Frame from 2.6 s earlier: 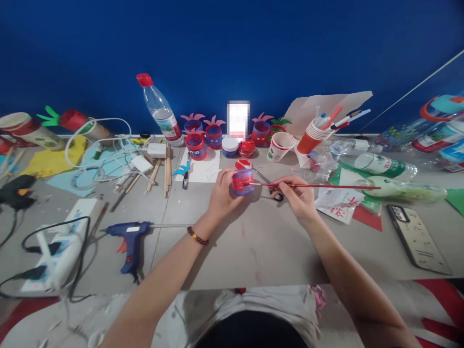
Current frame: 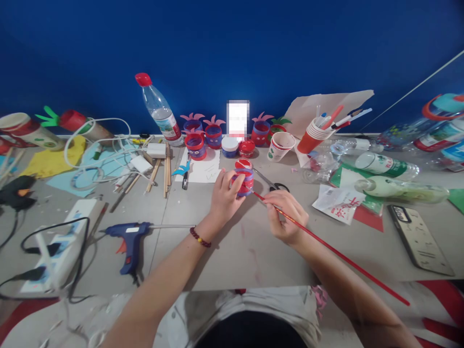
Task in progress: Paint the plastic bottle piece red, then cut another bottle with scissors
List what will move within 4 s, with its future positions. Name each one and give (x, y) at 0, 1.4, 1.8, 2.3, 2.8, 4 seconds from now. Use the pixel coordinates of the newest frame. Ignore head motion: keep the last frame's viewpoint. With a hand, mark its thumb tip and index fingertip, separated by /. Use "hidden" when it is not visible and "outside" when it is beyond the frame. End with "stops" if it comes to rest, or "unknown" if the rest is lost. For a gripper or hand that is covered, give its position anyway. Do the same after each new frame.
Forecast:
long red paintbrush: (330, 246) (319, 247) (324, 247) (331, 234) (330, 224) (330, 239)
left hand: (241, 191)/(246, 177) (240, 190)/(241, 174) (241, 189)/(240, 174) (242, 191)/(238, 173) stops
right hand: (271, 206)/(262, 206) (269, 204)/(262, 205) (268, 210)/(260, 210) (275, 201)/(267, 203) (279, 195)/(272, 197) (276, 202)/(267, 202)

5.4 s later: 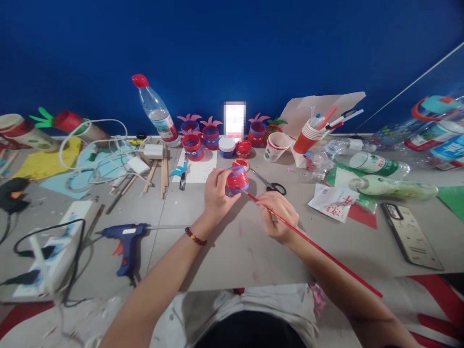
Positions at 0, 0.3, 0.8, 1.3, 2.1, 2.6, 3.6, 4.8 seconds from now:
long red paintbrush: (313, 243) (323, 239) (321, 236) (313, 247) (320, 241) (313, 237) (333, 224) (328, 234)
right hand: (264, 207)/(255, 208) (270, 204)/(262, 204) (272, 199)/(265, 200) (268, 204)/(260, 203) (267, 204)/(258, 205) (269, 200)/(262, 199) (276, 197)/(268, 198) (271, 200)/(263, 202)

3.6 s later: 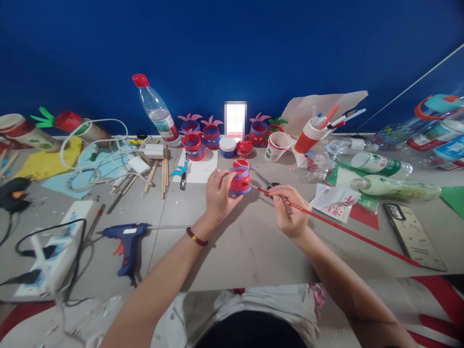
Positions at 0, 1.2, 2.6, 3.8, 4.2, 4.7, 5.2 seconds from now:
long red paintbrush: (336, 225) (330, 235) (328, 245) (315, 259) (326, 240) (311, 248) (308, 257)
right hand: (277, 197)/(269, 198) (272, 201)/(264, 202) (270, 205)/(261, 205) (260, 215)/(250, 215) (271, 203)/(262, 204) (266, 205)/(259, 205) (257, 214)/(248, 215)

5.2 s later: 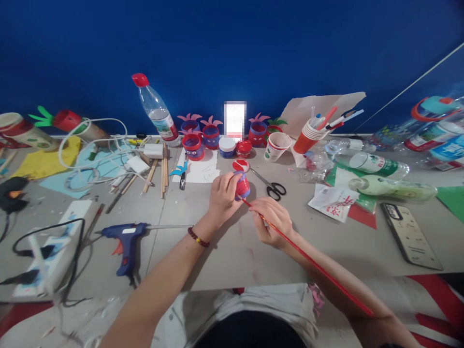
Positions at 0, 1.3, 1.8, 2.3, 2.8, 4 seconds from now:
long red paintbrush: (307, 255) (303, 257) (317, 238) (300, 257) (299, 253) (308, 235)
right hand: (257, 213)/(247, 215) (255, 215)/(245, 217) (267, 202)/(259, 203) (259, 211)/(249, 211) (254, 213)/(244, 216) (265, 200)/(258, 202)

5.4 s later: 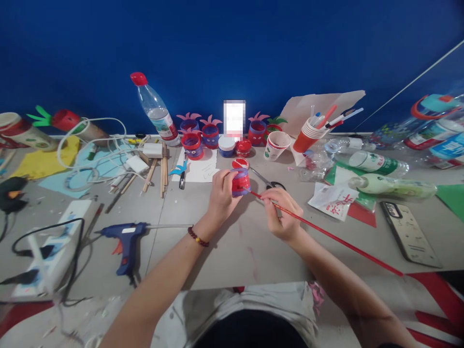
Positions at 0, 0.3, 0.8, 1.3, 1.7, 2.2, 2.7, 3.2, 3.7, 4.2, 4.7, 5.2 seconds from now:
long red paintbrush: (325, 233) (329, 222) (322, 241) (322, 234) (330, 224) (316, 240) (325, 232) (329, 220) (319, 252) (323, 240) (326, 230) (315, 251)
right hand: (269, 201)/(261, 203) (277, 193)/(269, 195) (269, 202)/(260, 202) (266, 202)/(258, 204) (275, 195)/(267, 197) (266, 202)/(259, 202) (268, 201)/(260, 202) (279, 192)/(271, 194) (265, 207)/(257, 207) (267, 204)/(258, 204) (276, 194)/(268, 195) (263, 207)/(255, 208)

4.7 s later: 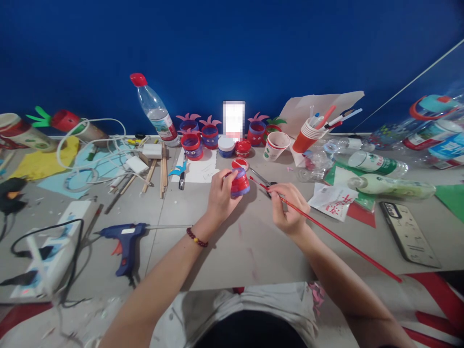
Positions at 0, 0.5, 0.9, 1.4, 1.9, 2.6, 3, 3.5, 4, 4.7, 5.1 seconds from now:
long red paintbrush: (326, 230) (315, 251) (318, 240) (329, 228) (316, 247) (319, 236) (329, 225) (318, 239) (316, 241) (323, 225) (312, 245)
right hand: (275, 195)/(267, 196) (262, 208)/(254, 208) (263, 204)/(255, 207) (276, 194)/(269, 197) (265, 204)/(257, 205) (264, 203)/(256, 206) (275, 194)/(267, 197) (267, 201)/(260, 201) (261, 207)/(252, 209) (275, 194)/(267, 196) (263, 205)/(256, 205)

